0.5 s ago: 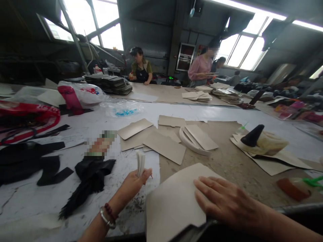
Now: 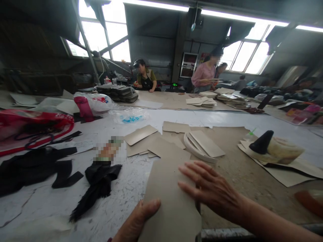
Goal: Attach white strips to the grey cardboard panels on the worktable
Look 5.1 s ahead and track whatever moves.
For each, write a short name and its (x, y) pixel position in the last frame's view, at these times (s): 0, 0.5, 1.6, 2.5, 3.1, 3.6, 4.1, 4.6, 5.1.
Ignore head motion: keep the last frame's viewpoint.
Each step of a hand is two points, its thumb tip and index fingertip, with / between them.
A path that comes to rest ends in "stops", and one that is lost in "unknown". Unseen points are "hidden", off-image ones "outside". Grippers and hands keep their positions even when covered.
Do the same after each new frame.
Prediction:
stack of grey cardboard panels: (171, 200) (172, 191) (172, 187) (169, 189) (167, 185) (170, 191) (170, 196) stops
thin stack of grey cardboard panels: hidden hidden hidden hidden hidden (181, 160) (190, 157) (199, 145) (202, 153)
bundle of white strips: (143, 182) (140, 196) (143, 176) (140, 183) (138, 186) (141, 191) (142, 194) stops
left hand: (160, 201)/(171, 195) (156, 194)/(153, 191) (149, 192)/(145, 193) (147, 196)/(148, 186) (144, 196)/(144, 184) (145, 201)/(145, 192) (145, 205)/(149, 196) (144, 204)/(149, 196) (144, 204)/(150, 199)
right hand: (193, 190)/(183, 185) (179, 189)/(175, 175) (202, 185)/(199, 171) (195, 176)/(192, 174) (188, 163)/(191, 168) (196, 156)/(199, 161) (203, 149)/(204, 154) (212, 139)/(215, 147) (212, 138)/(210, 144)

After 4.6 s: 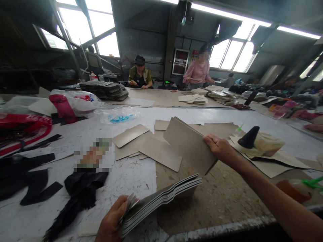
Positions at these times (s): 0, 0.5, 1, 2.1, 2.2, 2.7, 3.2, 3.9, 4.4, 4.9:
stack of grey cardboard panels: (163, 202) (162, 203) (168, 217) (169, 237) (168, 234) (171, 215) (173, 211) (171, 208) (166, 193) (163, 196)
thin stack of grey cardboard panels: (191, 145) (194, 153) (173, 188) (166, 192) (163, 185) (196, 130) (176, 180) (169, 182) hidden hidden
bundle of white strips: (130, 203) (130, 205) (126, 208) (117, 205) (118, 201) (124, 197) (121, 195) (118, 200) (123, 183) (116, 200)
left hand: (133, 213)/(138, 204) (133, 213)/(139, 207) (131, 215)/(134, 205) (130, 212)/(129, 195) (129, 208)/(128, 193) (131, 208)/(135, 204) (130, 198)/(125, 187) (137, 201)/(137, 196) (141, 194)/(139, 186) (139, 209)/(136, 204)
right hand: (204, 138)/(206, 145) (203, 137)/(201, 143) (177, 174)/(180, 179) (169, 184)/(168, 181) (169, 177)/(167, 174) (180, 154)/(178, 150) (168, 178)/(163, 176) (196, 181)/(188, 174) (192, 191)/(189, 183) (203, 186)/(195, 163)

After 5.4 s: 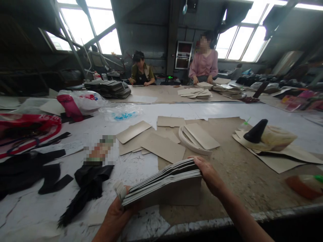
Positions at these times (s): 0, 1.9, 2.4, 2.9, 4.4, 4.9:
stack of grey cardboard panels: (164, 186) (179, 190) stops
bundle of white strips: (121, 192) hidden hidden (150, 239) stops
amber glue bottle with green nozzle: hidden (201, 223) hidden hidden (187, 195) (190, 193)
right hand: (196, 156)/(189, 159) (206, 241)/(199, 201) unknown

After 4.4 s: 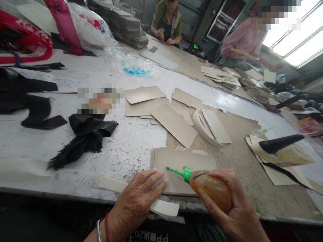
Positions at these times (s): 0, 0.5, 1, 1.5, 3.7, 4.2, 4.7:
amber glue bottle with green nozzle: (209, 188) (213, 188) (211, 191) (213, 187) (265, 208) (259, 200) (257, 203)
right hand: (206, 190)/(210, 177) (210, 190)/(215, 177) (208, 193)/(212, 180) (211, 189)/(214, 176) (259, 206)/(267, 199) (255, 201)/(262, 193) (251, 201)/(257, 190)

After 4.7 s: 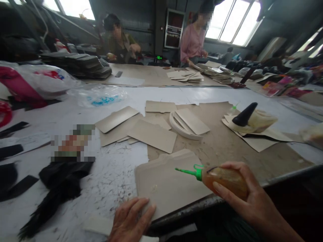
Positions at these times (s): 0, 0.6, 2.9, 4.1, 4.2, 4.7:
stack of grey cardboard panels: (173, 183) (173, 183) (172, 183) (168, 188) stops
bundle of white strips: (116, 230) (116, 230) (125, 189) stops
amber glue bottle with green nozzle: (223, 182) (172, 178) (214, 172) (197, 188) (195, 187) (200, 184)
left hand: (140, 219)/(152, 207) (136, 202)/(150, 189) (136, 190)/(136, 189) (139, 195)/(139, 198) (139, 195)/(140, 198) (139, 196)/(141, 195)
right hand: (217, 182)/(222, 169) (172, 182)/(171, 169) (220, 166)/(219, 162) (194, 189)/(200, 176) (191, 187)/(196, 176) (198, 184)/(202, 174)

